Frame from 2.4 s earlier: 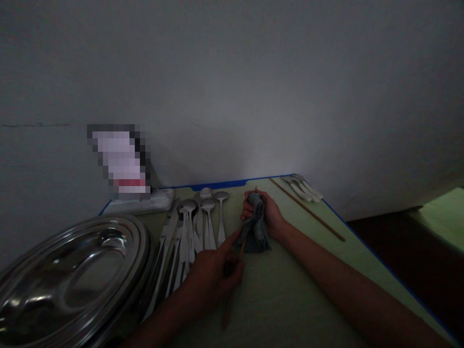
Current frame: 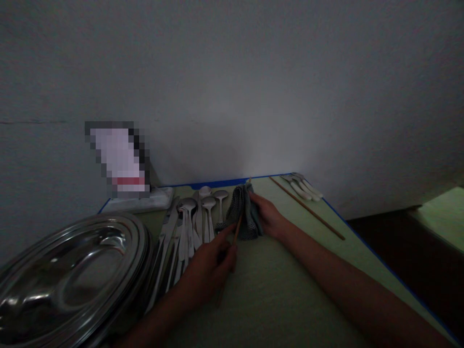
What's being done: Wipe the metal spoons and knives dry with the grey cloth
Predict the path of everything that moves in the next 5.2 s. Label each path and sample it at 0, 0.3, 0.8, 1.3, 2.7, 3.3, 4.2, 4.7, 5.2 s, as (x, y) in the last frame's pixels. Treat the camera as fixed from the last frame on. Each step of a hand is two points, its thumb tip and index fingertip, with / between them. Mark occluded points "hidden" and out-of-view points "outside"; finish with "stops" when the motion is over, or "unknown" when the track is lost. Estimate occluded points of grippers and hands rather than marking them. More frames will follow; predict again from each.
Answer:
long wooden chopstick: (236, 237) (237, 238) (238, 244) (239, 245) (239, 247) stops
left hand: (236, 247)/(239, 226) (236, 252)/(239, 231) (235, 258)/(241, 234) (236, 259)/(243, 231) (235, 256)/(244, 229) (242, 262)/(247, 237) (240, 256)/(248, 246) (244, 264)/(249, 249) (243, 265)/(249, 252)

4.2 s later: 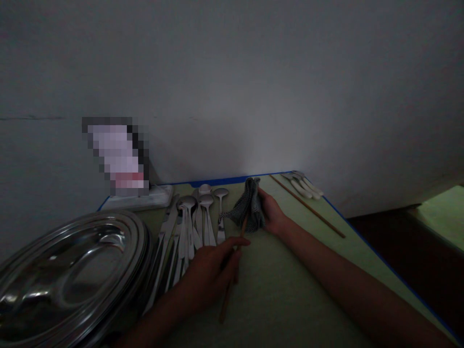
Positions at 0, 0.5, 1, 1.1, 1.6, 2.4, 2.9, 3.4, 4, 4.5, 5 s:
long wooden chopstick: (240, 245) (241, 246) (239, 248) (239, 248) (238, 244) (240, 248) (238, 245) (243, 247) (246, 245) (241, 249) (224, 215)
grey cloth: (249, 207) (249, 207) (249, 207) (249, 207) (249, 207) (249, 207) (249, 207) (249, 207) (258, 202) (248, 190) (235, 176)
left hand: (239, 254)/(248, 244) (244, 261)/(249, 247) (242, 263)/(249, 249) (241, 258)/(248, 247) (236, 254)/(248, 249) (243, 265)/(247, 256) (237, 255)/(249, 252) (242, 259)/(249, 255) (241, 264)/(252, 261) (243, 259)/(250, 256) (226, 235)/(236, 244)
right hand: (252, 187)/(241, 188) (252, 187)/(240, 188) (252, 187)/(240, 188) (251, 187)/(240, 188) (251, 186)/(241, 189) (250, 188)/(247, 192) (250, 188)/(244, 190) (250, 188)/(247, 193) (261, 184)/(258, 191) unknown

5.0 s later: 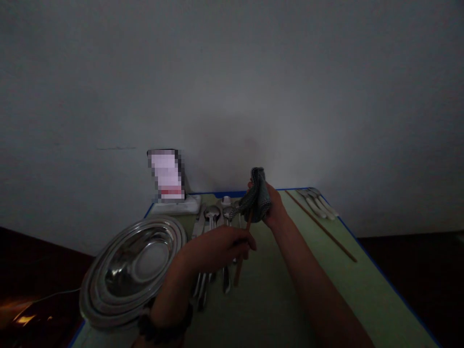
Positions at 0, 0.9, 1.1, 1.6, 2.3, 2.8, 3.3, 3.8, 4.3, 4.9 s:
long wooden chopstick: (247, 230) (229, 202) (235, 209) (234, 221) (228, 217) (230, 220) (235, 210) (230, 194) (236, 213) (252, 223)
grey cloth: (256, 196) (261, 194) (274, 208) (283, 224) (265, 213) (270, 214) (280, 208) (270, 185) (258, 198) (304, 194)
left hand: (249, 246)/(256, 254) (194, 222)/(201, 220) (199, 226)/(212, 219) (193, 234)/(205, 225) (203, 234)/(214, 222) (206, 232)/(220, 222) (220, 219)/(225, 220) (216, 211)/(216, 219) (228, 222)/(233, 226) (230, 252)/(238, 248)
right hand: (256, 177)/(251, 181) (273, 181)/(269, 178) (285, 199)/(285, 193) (290, 217)/(282, 211) (271, 206)/(267, 196) (271, 206)/(267, 199) (266, 193)/(265, 196) (290, 166)/(280, 164) (275, 176)/(266, 179) (309, 170)/(308, 176)

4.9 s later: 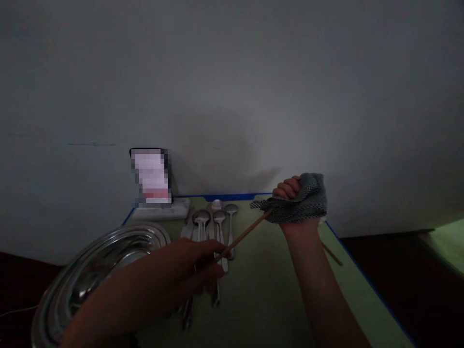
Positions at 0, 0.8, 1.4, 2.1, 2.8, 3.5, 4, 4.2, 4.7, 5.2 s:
long wooden chopstick: (246, 232) (231, 231) (230, 233) (228, 218) (230, 207) (231, 211) (234, 220) (243, 232) (231, 229) (233, 216)
grey cloth: (299, 201) (252, 213) (259, 206) (243, 207) (269, 190) (246, 201) (272, 194) (283, 202) (273, 204) (282, 205)
left hand: (223, 267)/(230, 260) (223, 261)/(215, 266) (221, 252)/(207, 270) (224, 230)/(209, 245) (210, 224)/(201, 231) (229, 229)/(220, 232) (220, 239)/(212, 255) (230, 254)/(226, 266) (221, 247)/(206, 270) (200, 237)/(203, 243)
right hand: (304, 177)/(303, 183) (258, 189)/(254, 198) (268, 184)/(266, 187) (256, 187)/(249, 197) (283, 176)/(277, 173) (258, 184)/(248, 181) (281, 176)/(278, 180) (291, 179)/(288, 187) (284, 180)/(281, 188) (291, 182)/(288, 192)

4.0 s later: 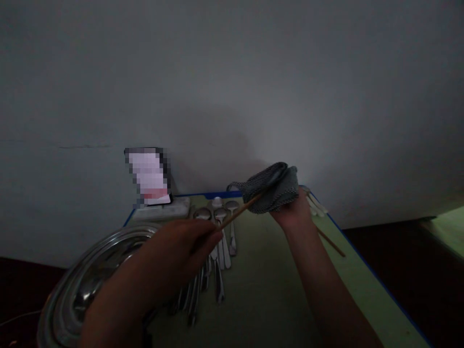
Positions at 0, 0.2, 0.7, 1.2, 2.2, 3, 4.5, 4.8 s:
long wooden chopstick: (233, 217) (244, 227) (231, 225) (233, 213) (245, 222) (248, 194) (266, 222) (243, 211)
grey cloth: (271, 189) (283, 195) (273, 199) (282, 199) (288, 197) (257, 217) (268, 246) (276, 238)
left hand: (220, 236)/(213, 252) (232, 250)/(228, 263) (222, 244)/(208, 268) (200, 234)/(204, 241) (222, 249)/(221, 265) (216, 208)/(219, 197) (231, 225)/(232, 228) (194, 205)/(193, 204)
right hand: (280, 170)/(277, 174) (290, 172)/(288, 180) (283, 174)/(280, 182) (291, 175)/(287, 186) (295, 170)/(291, 178) (239, 188)/(232, 202) (239, 233)/(242, 235) (250, 222)/(253, 227)

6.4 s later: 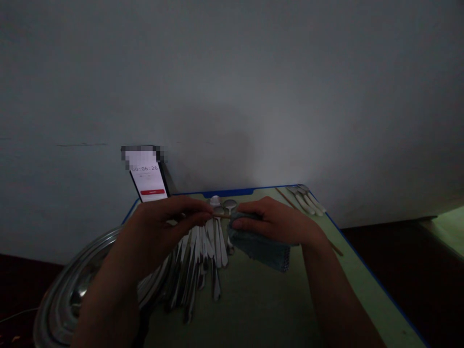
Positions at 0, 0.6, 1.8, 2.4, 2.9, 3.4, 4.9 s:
long wooden chopstick: (254, 219) (247, 220) hidden (281, 195) (294, 215) (302, 217) (310, 220)
grey cloth: (261, 246) (275, 198) (244, 243) (247, 240) (247, 240) (247, 240) (245, 220)
left hand: (210, 217)/(213, 215) (247, 256)/(252, 239) unknown
right hand: (234, 228)/(233, 230) (283, 161)/(273, 168) (224, 219)/(225, 226) (276, 183)/(272, 188) (285, 208)/(286, 207) (293, 203)/(293, 199) (260, 216)/(255, 213)

